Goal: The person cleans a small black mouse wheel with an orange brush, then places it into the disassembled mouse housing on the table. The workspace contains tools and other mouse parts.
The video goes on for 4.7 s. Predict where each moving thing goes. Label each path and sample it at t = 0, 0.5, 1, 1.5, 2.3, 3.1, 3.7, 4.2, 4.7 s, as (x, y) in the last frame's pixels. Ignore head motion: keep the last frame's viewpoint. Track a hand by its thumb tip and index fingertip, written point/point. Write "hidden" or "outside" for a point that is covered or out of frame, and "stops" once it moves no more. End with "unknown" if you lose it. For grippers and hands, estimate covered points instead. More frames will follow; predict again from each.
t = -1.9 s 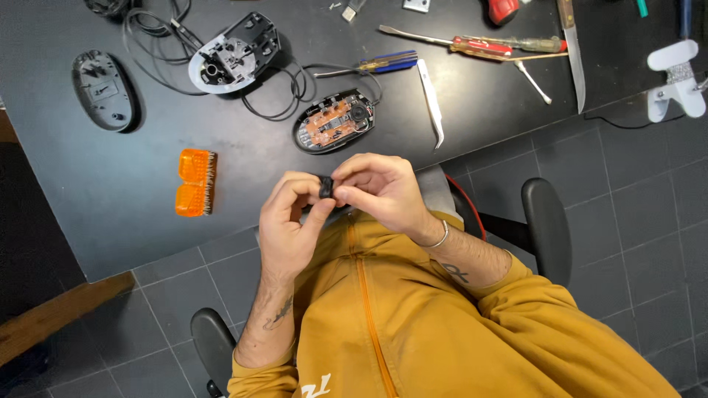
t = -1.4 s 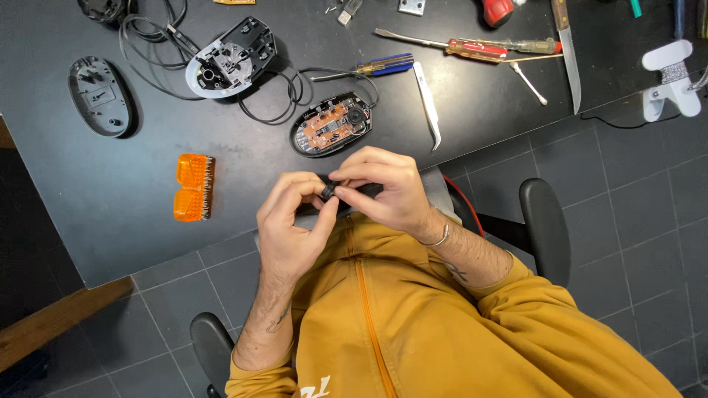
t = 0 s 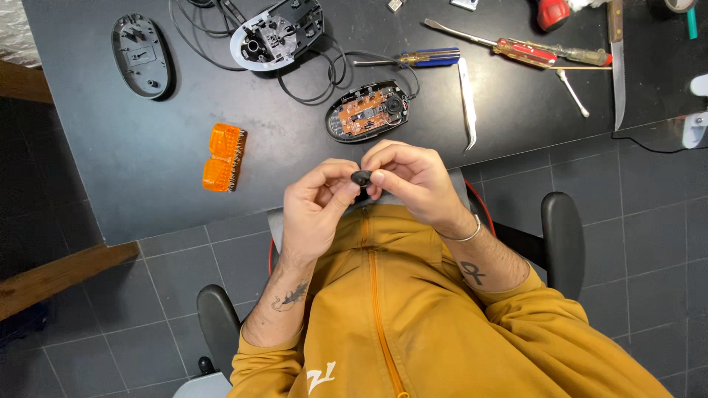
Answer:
orange brush with white bristles: (225, 158) (225, 158) (225, 158) (223, 160) (274, 185) (320, 198) (339, 184) (327, 186) (317, 194)
black rubber scroll wheel ring: (361, 178) (361, 175) (337, 186) (229, 212) (228, 213) (262, 220) (289, 195) (285, 204) (275, 208)
left hand: (356, 182)/(359, 171) (345, 177)/(348, 169) (345, 195)/(326, 179) (240, 216)/(215, 204) (230, 211)/(217, 208) (274, 221)/(259, 211) (290, 198)/(280, 193) (283, 204)/(270, 199) (281, 201)/(271, 203)
right hand: (371, 173)/(368, 175) (366, 187)/(365, 164) (341, 190)/(343, 190) (243, 170)/(215, 159) (251, 222)/(241, 178) (312, 211)/(303, 186) (326, 204)/(327, 168) (324, 190)/(317, 173) (316, 194)/(307, 182)

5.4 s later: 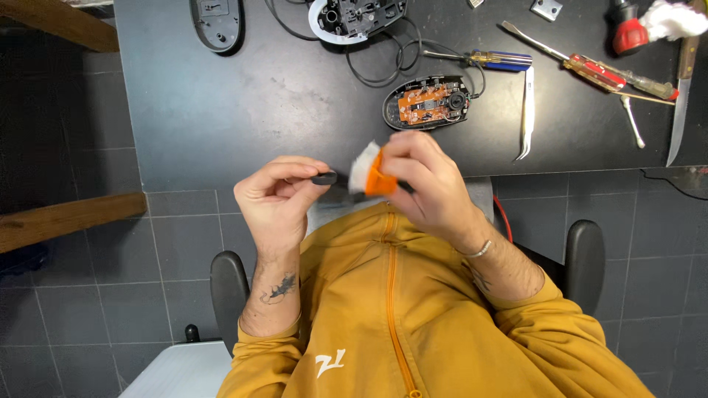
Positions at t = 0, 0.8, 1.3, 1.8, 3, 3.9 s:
orange brush with white bristles: (374, 170) (403, 179) (401, 189) (383, 176) (376, 176) (394, 181)
black rubber scroll wheel ring: (324, 178) (350, 186) (352, 179) hidden (340, 178) (359, 175)
left hand: (331, 178)/(315, 173) (354, 190)/(338, 178) (362, 182)/(351, 149) (361, 180)/(363, 182) (340, 177)/(326, 177) (356, 174)/(359, 174)
right hand: (379, 176)/(380, 172) (355, 198)/(402, 180) (361, 185)/(404, 193) (397, 206)/(392, 186) (388, 158)/(385, 178) (428, 189)/(400, 185)

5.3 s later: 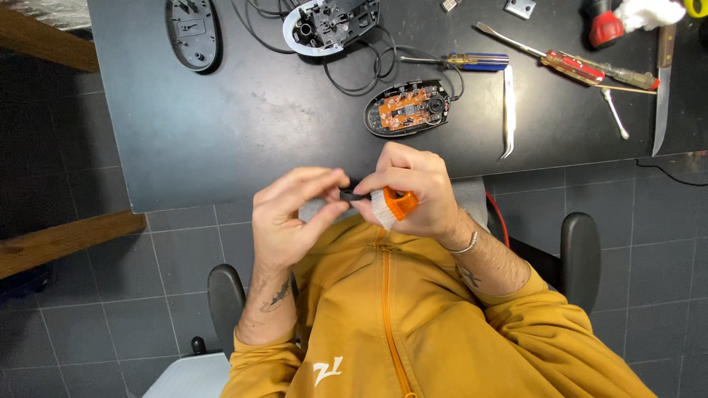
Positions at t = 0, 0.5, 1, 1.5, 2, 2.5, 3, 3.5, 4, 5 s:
orange brush with white bristles: (393, 206) (381, 185) (373, 185) (386, 194) (393, 205) (385, 201) (381, 198) (379, 186) (373, 186) (505, 139)
black rubber scroll wheel ring: (354, 196) (347, 180) (343, 184) (329, 189) (351, 188) (352, 182) (350, 188) (333, 178) (351, 181) (342, 167)
left hand: (350, 198)/(344, 177) (342, 180)/(344, 176) (336, 184)/(336, 183) (331, 189)/(323, 183) (350, 195)/(345, 174) (347, 182)/(350, 178) (345, 189)/(343, 189) (333, 181)/(325, 176) (348, 179)/(352, 176) (339, 168)/(333, 165)
right hand: (351, 197)/(357, 194) (399, 211)/(387, 175) (391, 181)/(390, 191) (356, 228)/(370, 169) (356, 192)/(359, 186) (407, 221)/(392, 207) (394, 211)/(395, 211) (392, 178)/(391, 192) (382, 186)/(385, 195) (488, 149)/(513, 120)

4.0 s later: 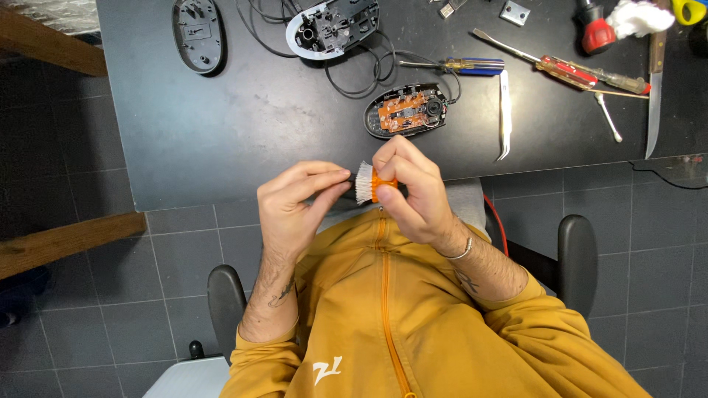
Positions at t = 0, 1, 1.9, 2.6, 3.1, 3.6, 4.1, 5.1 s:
orange brush with white bristles: (373, 184) (499, 139) (577, 95) (571, 90) stops
black rubber scroll wheel ring: (351, 180) (343, 166) (400, 36) (395, 60) (406, 68) (412, 74) (416, 73) (419, 83)
black plastic scroll wheel hub: (435, 106) (435, 106) (435, 106) (424, 98) (421, 96) (416, 86) (418, 78) (419, 87)
left hand: (348, 178)/(352, 175) (340, 167)/(333, 164) (400, 33)/(398, 19) (397, 62)/(396, 39) (399, 75)/(406, 49) (403, 89)/(414, 61) (409, 90)/(416, 61) (409, 95)/(424, 65)
right hand: (381, 183)/(384, 193) (484, 149)/(508, 121) (578, 106)/(569, 108) (433, 94)/(434, 99) (425, 96)/(426, 98) (420, 82)/(422, 86) (426, 75)/(428, 82) (419, 94)/(433, 75)

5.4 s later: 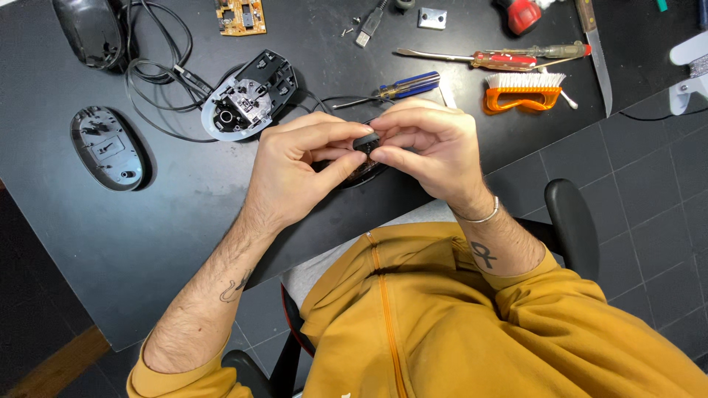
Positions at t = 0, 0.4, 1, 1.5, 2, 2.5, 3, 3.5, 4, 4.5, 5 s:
black rubber scroll wheel ring: (366, 143) (367, 138) (366, 136) (363, 133) (361, 134) (356, 134) (357, 136) (347, 129) (367, 139) (370, 142) (372, 153)
black plastic scroll wheel hub: (367, 145) (368, 141) (366, 139) (364, 136) (362, 137) (355, 137) (357, 138) (348, 130) (367, 138) (370, 142) (372, 153)
left hand: (361, 153)/(367, 125) (362, 148)/(368, 123) (363, 147)/(363, 124) (357, 145)/(359, 120) (354, 142)/(356, 115) (351, 138)/(349, 125) (354, 139)/(350, 129) (340, 130)/(335, 123) (364, 149)/(361, 127) (365, 152)/(365, 137) (367, 161)/(365, 137)
right hand: (376, 152)/(379, 122) (375, 149)/(378, 124) (368, 144)/(375, 125) (369, 140)/(375, 120) (371, 140)/(373, 118) (366, 140)/(366, 122) (362, 147)/(368, 124) (357, 158)/(363, 126) (373, 146)/(376, 120) (370, 143)/(375, 136) (378, 148)/(382, 158)

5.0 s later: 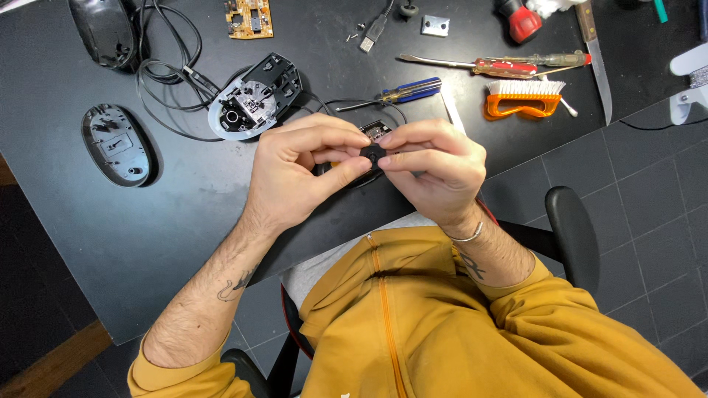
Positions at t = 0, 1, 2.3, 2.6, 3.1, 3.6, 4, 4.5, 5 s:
black rubber scroll wheel ring: (373, 155) (388, 152) hidden hidden hidden hidden hidden hidden (392, 145)
black plastic scroll wheel hub: (373, 155) (388, 152) hidden hidden hidden hidden hidden hidden (392, 145)
mouse base with orange circuit board: (356, 156) (356, 156) (378, 151) (379, 149) (377, 149) (366, 143) (362, 140) (368, 137) (367, 135)
left hand: (368, 163)/(366, 140) (346, 134)/(362, 119) (380, 145)/(388, 143) (383, 146)/(388, 146) (381, 145)/(385, 144) (373, 145)/(367, 132) (372, 141)/(374, 137) (378, 133)/(374, 132) (381, 153)/(385, 148)
right hand: (379, 150)/(382, 160) (386, 156)/(392, 146) (429, 165)/(428, 169) (429, 164)/(428, 169) (424, 166)/(426, 172) (403, 143)/(402, 140) (394, 137)/(391, 139) (402, 140)/(401, 135) (395, 153)/(405, 144)

